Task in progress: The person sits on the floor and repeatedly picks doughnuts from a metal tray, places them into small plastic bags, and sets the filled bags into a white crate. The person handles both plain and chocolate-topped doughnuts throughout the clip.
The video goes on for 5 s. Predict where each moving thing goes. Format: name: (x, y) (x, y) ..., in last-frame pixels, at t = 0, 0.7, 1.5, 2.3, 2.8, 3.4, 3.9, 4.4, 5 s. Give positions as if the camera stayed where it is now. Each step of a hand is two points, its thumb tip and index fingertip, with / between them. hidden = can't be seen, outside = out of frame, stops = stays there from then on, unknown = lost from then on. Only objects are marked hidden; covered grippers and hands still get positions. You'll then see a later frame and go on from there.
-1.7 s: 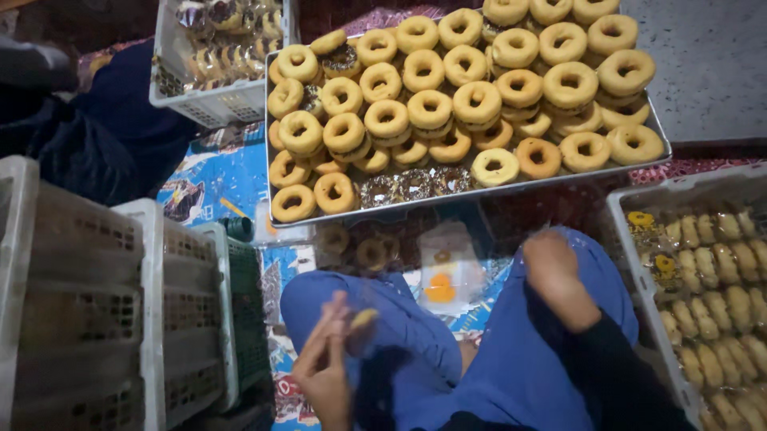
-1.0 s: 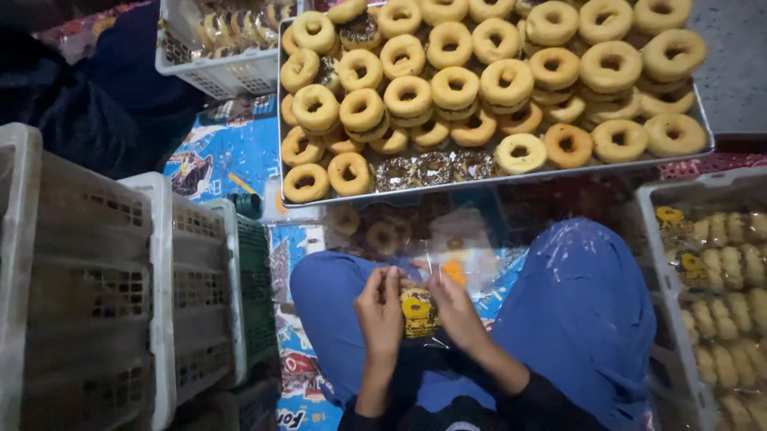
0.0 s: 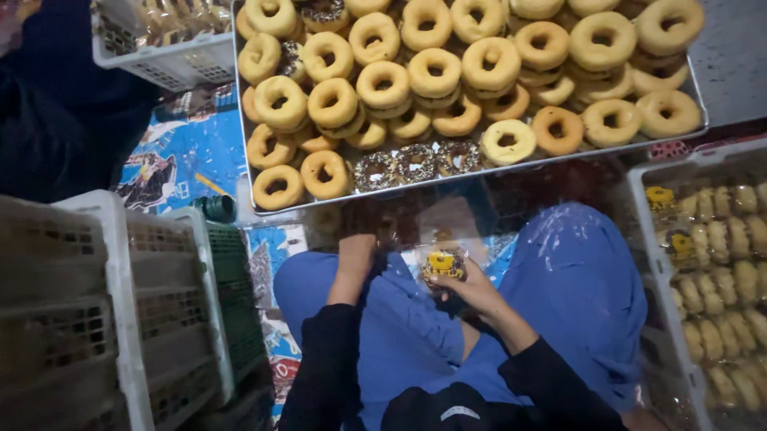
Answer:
bagged chocolate-topped doughnut: (442, 268) (476, 280) (620, 266) (644, 281) (764, 295) (697, 310) stops
bagged doughnut: (357, 223) (460, 270) (601, 266) (619, 280) (748, 279) hidden hidden hidden hidden
left hand: (371, 256)/(363, 235) (439, 242)/(477, 246) (612, 305)/(611, 275) (604, 328)/(614, 321) (523, 346)/(542, 333) (352, 302)/(310, 299) (312, 323)/(281, 308) (449, 289)/(422, 258) (444, 257)/(426, 230)
right hand: (435, 276)/(437, 254) (479, 272)/(483, 241) (628, 281)/(614, 239) (639, 300)/(630, 236) (750, 299)/outside (716, 297)/(754, 272) (428, 217)/(433, 194) (449, 214)/(449, 205) (479, 263)/(473, 254)

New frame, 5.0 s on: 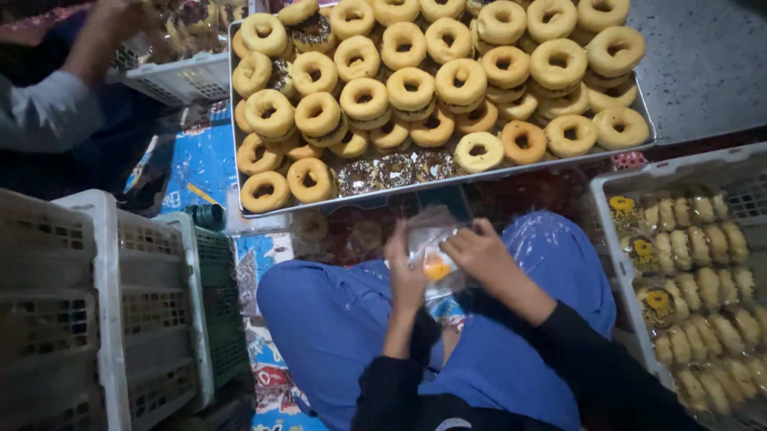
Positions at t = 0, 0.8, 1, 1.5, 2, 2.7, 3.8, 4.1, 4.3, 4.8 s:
pale doughnut with chocolate topping: (478, 152) (469, 147) (469, 140) (395, 258) (416, 305) (413, 331) (358, 292) (377, 303) (367, 292) (342, 237)
clear plastic bag with yellow logo: (431, 249) (336, 250) (342, 242) (384, 251) (413, 303) (413, 331) (358, 295) (377, 303) (367, 292) (342, 237)
left hand: (420, 252)/(403, 226) (296, 245)/(315, 239) (306, 238)/(327, 230) (356, 255)/(371, 219) (371, 258)/(377, 243) (398, 312)/(409, 299) (332, 302)/(331, 304) (361, 295)/(343, 274) (375, 325)/(377, 282) (409, 227)/(392, 221)
right hand: (454, 256)/(448, 248) (456, 149)/(490, 130) (453, 153)/(472, 112) (409, 282)/(419, 253) (416, 302)/(402, 286) (430, 266)/(431, 256) (378, 291)/(379, 303) (390, 299)/(393, 312) (394, 289)/(391, 298) (426, 241)/(426, 239)

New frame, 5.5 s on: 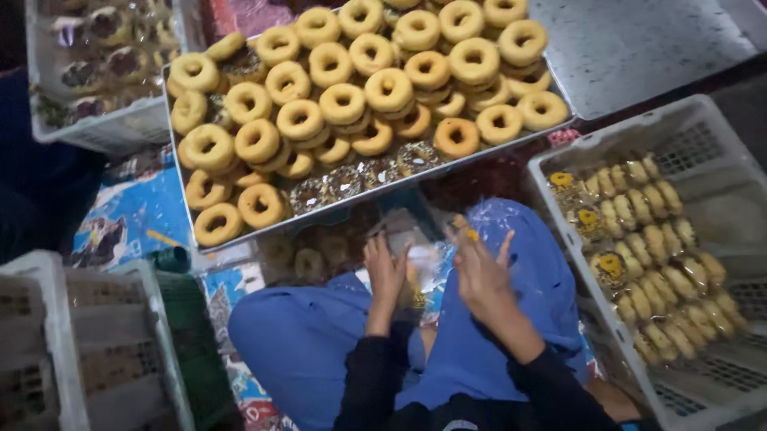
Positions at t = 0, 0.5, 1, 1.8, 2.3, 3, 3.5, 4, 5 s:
browned doughnut with chocolate topping: (455, 136) (448, 123) (395, 277) (368, 284) (407, 338) (380, 336) (339, 316) (301, 298) (330, 335)
clear plastic bag with yellow logo: (465, 232) (345, 263) (349, 254) (371, 271) (411, 325) (389, 322) (348, 308) (304, 294) (336, 326)
left hand: (394, 236)/(401, 237) (318, 264)/(330, 257) (326, 265)/(343, 246) (341, 269)/(348, 248) (389, 310)/(396, 303) (364, 326)/(368, 305) (360, 324)/(360, 306) (281, 323)/(267, 296) (279, 307)/(282, 309)
right hand: (457, 259)/(453, 228) (437, 142)/(468, 123) (390, 301)/(401, 250) (380, 320)/(373, 311) (388, 317)/(370, 300) (367, 305)/(367, 288) (365, 332)/(355, 314) (425, 261)/(406, 216) (332, 285)/(339, 287)

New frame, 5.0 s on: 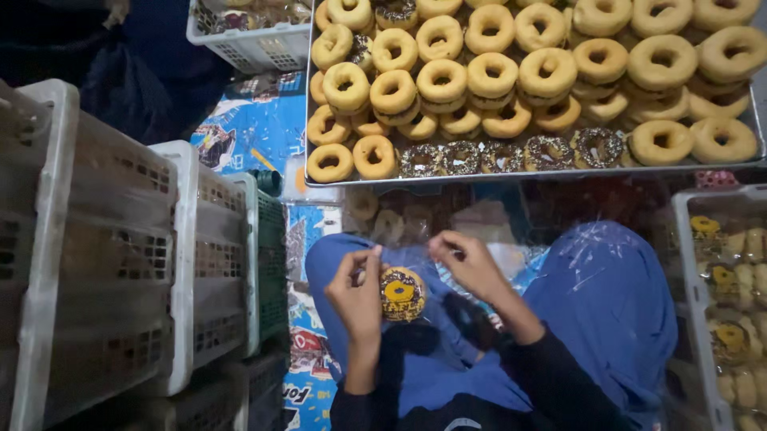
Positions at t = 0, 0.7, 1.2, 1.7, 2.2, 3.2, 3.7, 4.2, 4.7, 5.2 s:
pale doughnut with chocolate topping: (388, 226) (388, 226) (388, 226) (388, 218) (523, 260) hidden hidden hidden hidden hidden
browned doughnut with chocolate topping: (399, 295) (370, 266) (409, 272) (466, 260) (505, 286) (742, 395) stops
clear plastic bag with yellow logo: (388, 226) (388, 226) (388, 226) (388, 218) (523, 260) hidden hidden hidden hidden hidden
clear plastic bag with yellow logo: (400, 290) (371, 268) (409, 272) (463, 260) (503, 288) (743, 394) stops
bagged doughnut: (362, 204) (362, 204) (362, 204) (362, 204) hidden hidden hidden (380, 231) (489, 288) (514, 285)
bagged doughnut: (417, 220) (417, 220) (417, 220) (417, 220) (417, 220) (417, 220) (397, 224) (401, 234) (521, 304) (525, 293)
left hand: (376, 250)/(377, 253) (351, 282)/(349, 287) (357, 259)/(348, 253) (401, 230)/(392, 215) (487, 234)/(509, 249) (422, 245)/(414, 232) (396, 223)/(395, 204) (398, 246)/(395, 217) (468, 292)/(510, 273) (474, 269)/(523, 267)
right hand: (427, 248)/(429, 253) (405, 271)/(405, 274) (404, 281)/(406, 258) (472, 268)/(485, 241) (523, 263)/(530, 242) outside unknown

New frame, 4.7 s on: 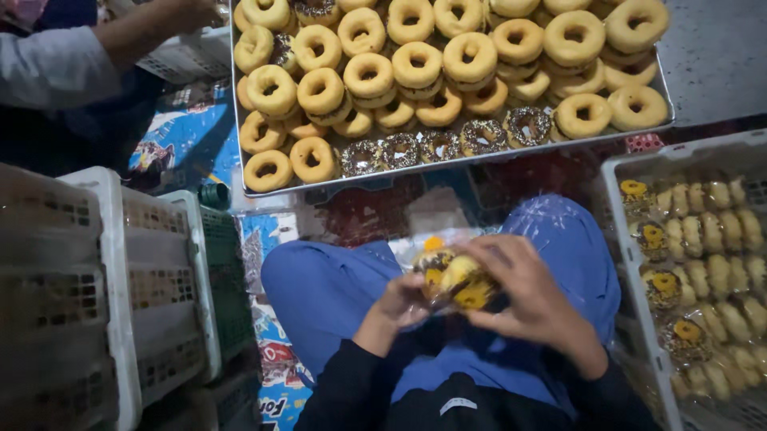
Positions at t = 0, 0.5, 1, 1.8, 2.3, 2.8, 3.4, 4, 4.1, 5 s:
golden doughnut with chocolate topping: (582, 115) (582, 115) (582, 115) (582, 115) (582, 115) (582, 115) (585, 108) (419, 259) (416, 256) (404, 241)
clear plastic bag with yellow logo: (458, 259) (458, 259) (458, 259) (458, 259) (455, 271) (516, 210) (363, 239) (375, 231) stops
bagged doughnut: (434, 275) (462, 267) (741, 283) hidden hidden hidden hidden hidden hidden hidden
bagged doughnut: (469, 285) (473, 274) (714, 300) (709, 383) (709, 383) (709, 383) hidden hidden hidden hidden
left hand: (421, 280)/(462, 255) (428, 255)/(476, 246) (523, 291)/(552, 281) (372, 276)/(405, 272) (374, 283)/(399, 278) (496, 264)/(503, 249) (329, 229)/(349, 224) (352, 226)/(365, 207) (355, 231)/(363, 213) (367, 227)/(384, 205)
right hand: (473, 310)/(468, 242) (467, 272)/(486, 232) (661, 319)/(722, 276) (495, 257)/(487, 249) (453, 249)/(456, 246) (479, 258)/(478, 234) (589, 120)/(580, 85) (422, 284)/(478, 212) (423, 279)/(474, 210) (415, 271)/(432, 212)

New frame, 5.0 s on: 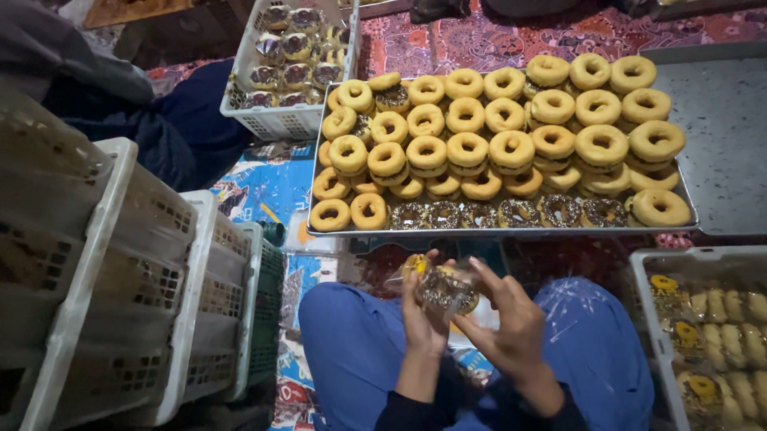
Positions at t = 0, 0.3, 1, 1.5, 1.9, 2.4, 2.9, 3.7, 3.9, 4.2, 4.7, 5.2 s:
golden doughnut with chocolate topping: (445, 289) (453, 286) (438, 306) (429, 305) (459, 380) (466, 381) (415, 353) (416, 360) (416, 361) (395, 314) (431, 356) (403, 358)
clear plastic bag with yellow logo: (425, 275) (425, 277) (410, 289) (424, 298) (460, 375) (466, 379) (414, 352) (416, 357) (416, 359) (394, 314) (430, 356) (403, 357)
left hand: (411, 273)/(428, 256) (403, 274)/(411, 259) (418, 299)/(435, 256) (420, 293)/(426, 272) (464, 346)/(470, 337) (461, 355)/(459, 358) (405, 336)/(420, 327) (443, 362)/(445, 363) (403, 338)/(417, 336) (376, 333)/(366, 304) (408, 325)/(425, 329) (377, 326)/(381, 330)
right hand: (454, 314)/(477, 260) (455, 312)/(480, 257) (443, 324)/(478, 274) (462, 341)/(449, 328) (467, 337)/(465, 314) (466, 352)/(457, 333) (515, 299)/(521, 290) (448, 363)/(448, 351) (496, 305)/(504, 304) (455, 341)/(462, 285) (422, 351)/(439, 298) (426, 341)/(427, 319)

